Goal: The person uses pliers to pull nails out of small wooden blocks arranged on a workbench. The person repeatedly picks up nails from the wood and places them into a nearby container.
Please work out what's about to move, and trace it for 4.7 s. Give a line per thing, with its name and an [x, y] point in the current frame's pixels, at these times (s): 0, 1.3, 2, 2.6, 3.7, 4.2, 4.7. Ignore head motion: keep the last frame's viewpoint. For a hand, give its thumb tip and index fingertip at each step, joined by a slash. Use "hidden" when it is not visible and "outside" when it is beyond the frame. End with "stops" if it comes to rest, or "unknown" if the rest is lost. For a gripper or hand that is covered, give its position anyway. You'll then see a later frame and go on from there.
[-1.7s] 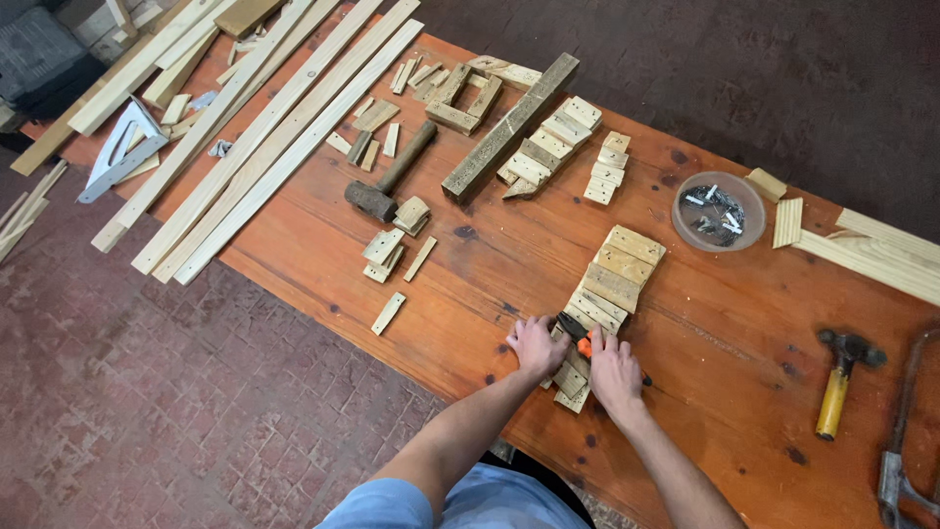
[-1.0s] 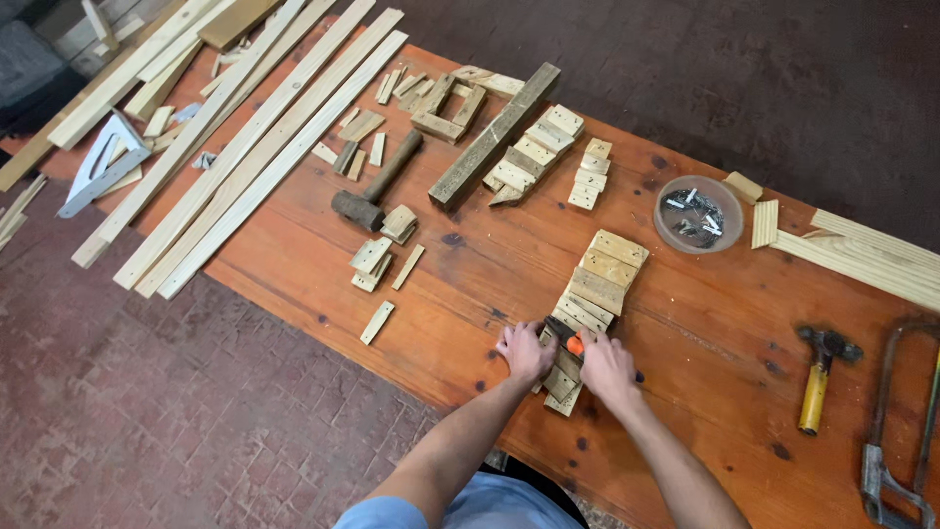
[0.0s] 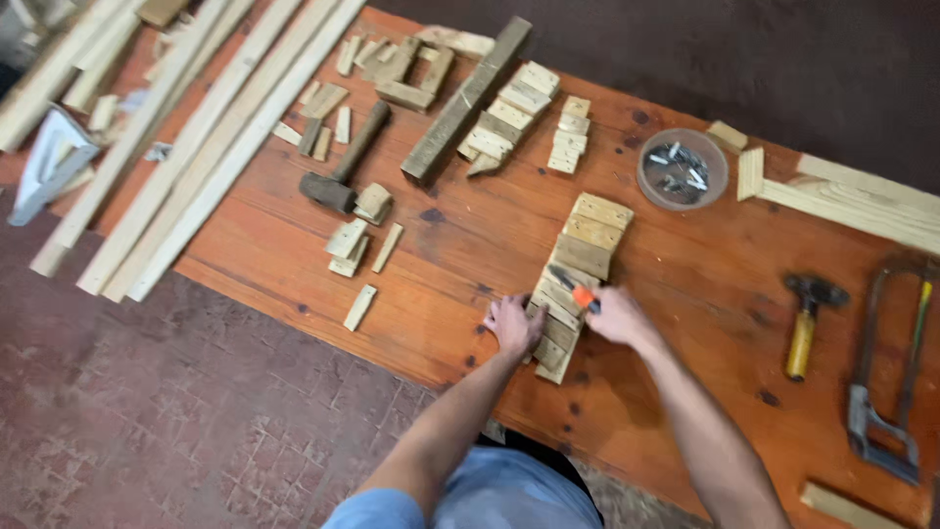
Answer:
orange-handled pliers: [583, 297] [674, 290] [650, 327] [657, 327] [625, 327] [602, 330] [589, 328]
left hand: [546, 308]/[534, 300] [673, 251]/[665, 251] [676, 182]/[671, 182] [663, 198]/[660, 197] [538, 290]/[526, 279] [557, 299]/[536, 279] [554, 300]/[536, 282]
right hand: [590, 316]/[590, 312] [663, 308]/[660, 300] [641, 336]/[637, 333] [649, 338]/[644, 331] [612, 342]/[617, 320] [601, 354]/[619, 314] [598, 333]/[600, 307]

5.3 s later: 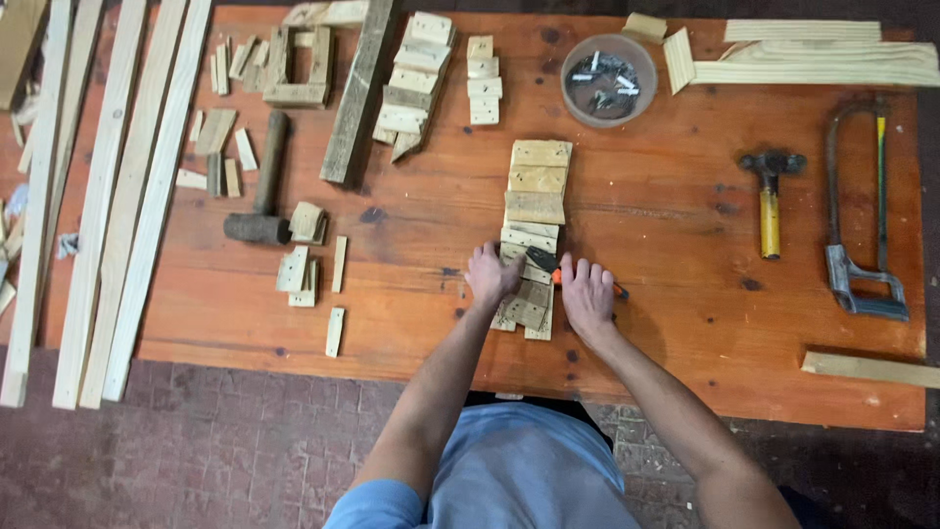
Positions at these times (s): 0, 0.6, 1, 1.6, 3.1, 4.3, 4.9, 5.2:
orange-handled pliers: [564, 273] [560, 272] [561, 272] [562, 270] [576, 270] [628, 215] [589, 239] [545, 261]
left hand: [523, 259]/[499, 248] [526, 263]/[499, 250] [524, 265]/[499, 248] [524, 267]/[500, 249] [553, 252]/[543, 236] [593, 115]/[593, 114] [474, 244]/[472, 239] [506, 262]/[497, 254]
right hand: [570, 277]/[567, 254] [571, 289]/[565, 254] [567, 271]/[565, 252] [563, 271]/[564, 249] [577, 287]/[573, 276] [624, 228]/[616, 214] [588, 259]/[591, 226] [557, 282]/[548, 237]

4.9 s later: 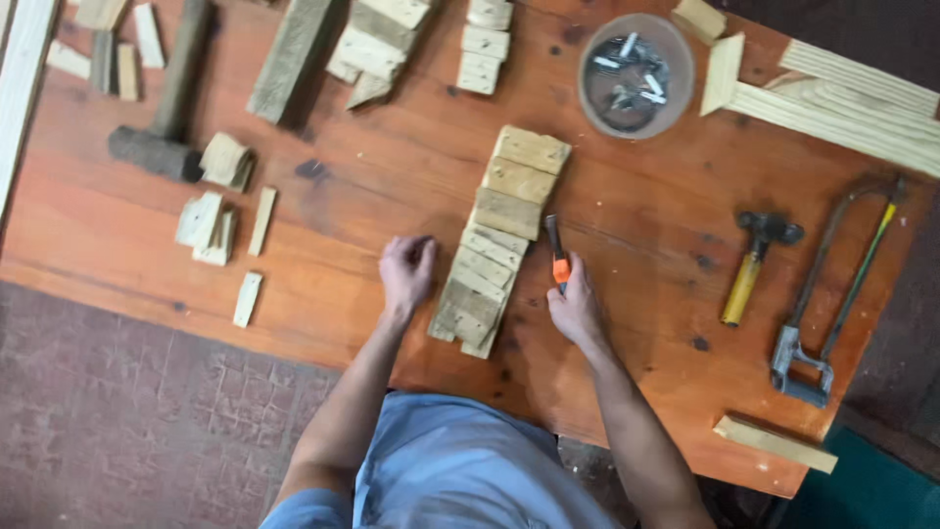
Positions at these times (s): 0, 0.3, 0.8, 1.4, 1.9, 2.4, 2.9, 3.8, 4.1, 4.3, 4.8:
orange-handled pliers: [561, 267] [507, 284] [500, 275] [500, 276] [497, 275] [494, 275] [494, 274] [492, 277] [491, 276] [492, 279] [489, 288]
left hand: [432, 244]/[431, 237] [464, 271]/[457, 257] [462, 261]/[460, 255] [463, 264]/[459, 261] [461, 264]/[457, 261] [463, 264]/[458, 259] [461, 263]/[456, 260] [462, 266]/[457, 260] [463, 264]/[458, 261] [460, 267]/[457, 261] [443, 243]/[457, 241]
right hand: [554, 292]/[567, 252] [514, 308]/[516, 261] [502, 284]/[505, 256] [508, 284]/[502, 254] [501, 282]/[499, 255] [497, 282]/[498, 252] [500, 281]/[497, 252] [503, 281]/[497, 253] [499, 283]/[496, 253] [499, 288]/[496, 257] [497, 313]/[501, 267]

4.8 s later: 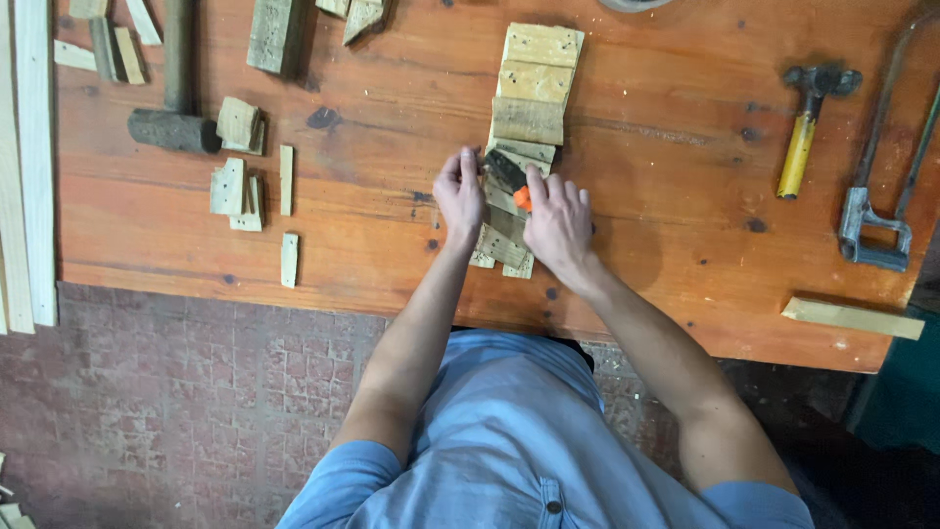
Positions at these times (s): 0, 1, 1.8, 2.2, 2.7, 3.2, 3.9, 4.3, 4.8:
orange-handled pliers: [523, 194] [677, 66] outside [685, 27] [614, 169] [573, 190] [560, 182] [557, 191] [582, 168]
left hand: [467, 151]/[481, 148] [645, 80]/[643, 58] [653, 64]/outside [648, 110]/[656, 66] [534, 199]/[528, 182] [510, 164]/[481, 146] [514, 165]/[486, 137] [514, 168]/[475, 134] [568, 137]/[567, 134]
right hand: [535, 220]/[531, 167] [677, 94]/[701, 48] [688, 30]/outside [684, 58]/[703, 11] [613, 187]/[611, 167] [579, 207]/[584, 167] [566, 188]/[570, 159] [565, 210]/[567, 174] [579, 184]/[580, 148]

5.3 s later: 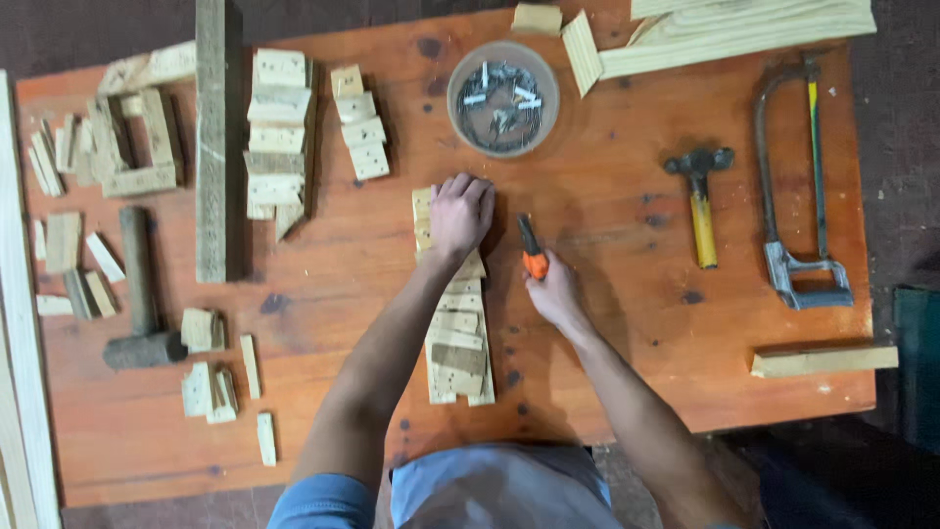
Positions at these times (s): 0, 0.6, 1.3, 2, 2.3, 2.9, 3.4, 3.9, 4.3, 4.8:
orange-handled pliers: [535, 262] [533, 264] [484, 322] [445, 310] stops
left hand: [490, 189]/[488, 190] [477, 176]/[474, 178] [424, 309]/[422, 304] stops
right hand: [531, 278]/[529, 268] [529, 281]/[527, 262] [491, 344]/[480, 301] [456, 312]/[437, 297] [460, 313]/[438, 295] [462, 313]/[443, 293] [474, 313]/[448, 292] [467, 318]/[446, 297] [469, 308]/[448, 289] [456, 309]/[440, 291]

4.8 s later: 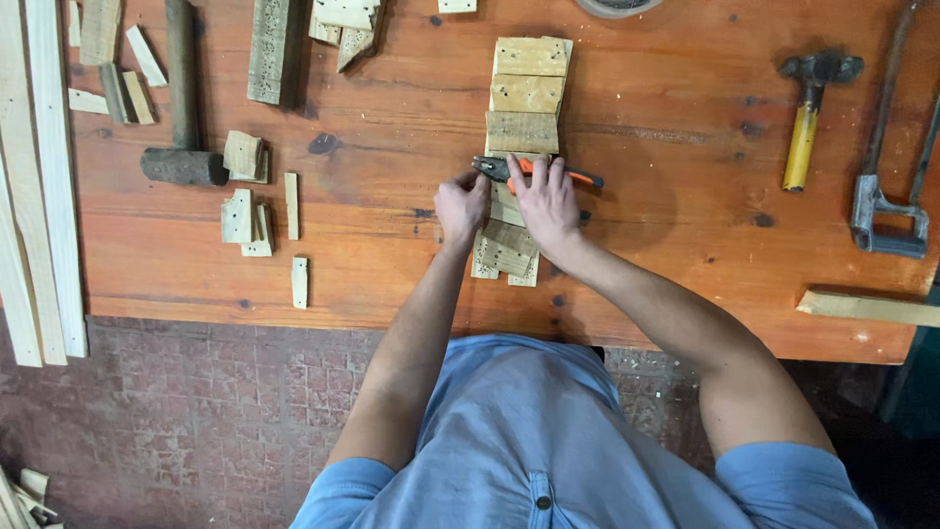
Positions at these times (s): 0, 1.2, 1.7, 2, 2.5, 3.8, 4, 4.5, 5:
orange-handled pliers: [519, 175] [522, 180] [536, 182] [560, 182] [619, 167] [596, 185] [585, 196] [590, 199] [576, 199]
left hand: [486, 177]/[486, 177] [487, 180]/[487, 180] [478, 178]/[471, 168] [535, 151]/[537, 148] [594, 98]/[592, 101] [499, 138]/[498, 132] [483, 164]/[477, 151] [501, 188]/[474, 167] [521, 185]/[477, 154]
right hand: [524, 182]/[511, 159] [538, 188]/[518, 164] [545, 212]/[530, 163] [558, 214]/[555, 161] [611, 193]/[614, 159] [596, 210]/[595, 175] [584, 220]/[583, 184] [586, 228]/[597, 190] [573, 227]/[584, 187]

